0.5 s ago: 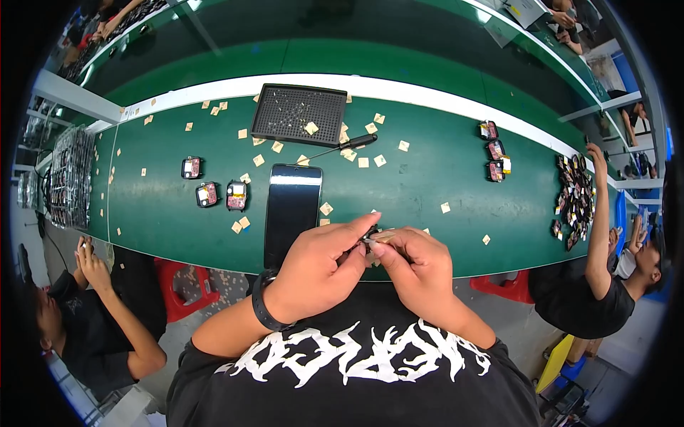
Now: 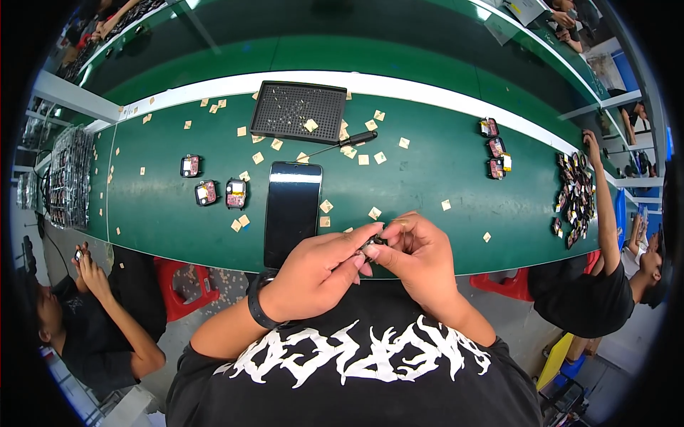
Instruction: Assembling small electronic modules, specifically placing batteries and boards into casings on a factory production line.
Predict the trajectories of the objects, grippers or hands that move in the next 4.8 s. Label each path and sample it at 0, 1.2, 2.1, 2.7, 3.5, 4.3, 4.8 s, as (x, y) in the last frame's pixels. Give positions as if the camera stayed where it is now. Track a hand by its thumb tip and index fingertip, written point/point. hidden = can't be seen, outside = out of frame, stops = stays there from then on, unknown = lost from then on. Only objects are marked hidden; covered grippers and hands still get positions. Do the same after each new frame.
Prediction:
black casing with red circuit board and battery: (372, 244) (344, 240) (339, 248) (354, 260) (369, 270) (372, 279) (371, 276)
metal tweezers with stuck paper scraps: hidden hidden (497, 196) (412, 278) (397, 290) (387, 298) (386, 297)
left hand: (357, 259)/(379, 223) (326, 255)/(351, 205) (317, 271)/(347, 218) (333, 276)/(363, 236) (345, 290)/(380, 243) (340, 295)/(375, 254) (348, 291)/(374, 248)
right hand: (372, 248)/(385, 232) (499, 184)/(513, 176) (488, 207)/(490, 198) (400, 285)/(397, 274) (418, 294)/(419, 284) (408, 304)/(406, 291) (406, 304)/(413, 296)

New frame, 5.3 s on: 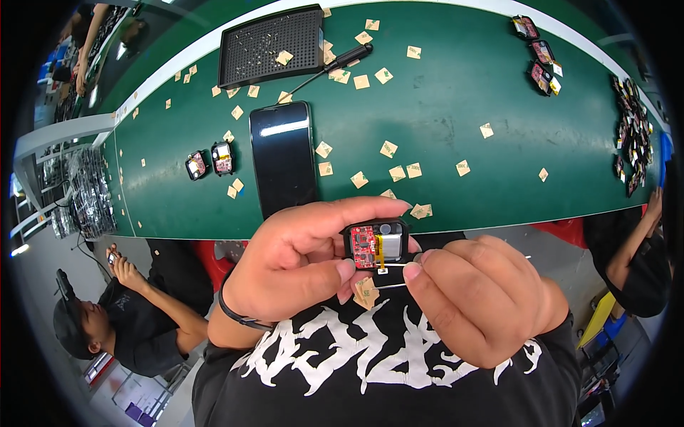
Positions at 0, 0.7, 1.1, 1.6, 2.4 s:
left hand: (351, 270)/(387, 205) (343, 268)/(381, 210) (346, 264)/(384, 208) (343, 265)/(383, 208) (354, 272)/(393, 220)
right hand: (424, 272)/(432, 273) (423, 284)/(420, 263) (425, 282)/(419, 265) (421, 300)/(430, 281) (420, 294)/(425, 280)

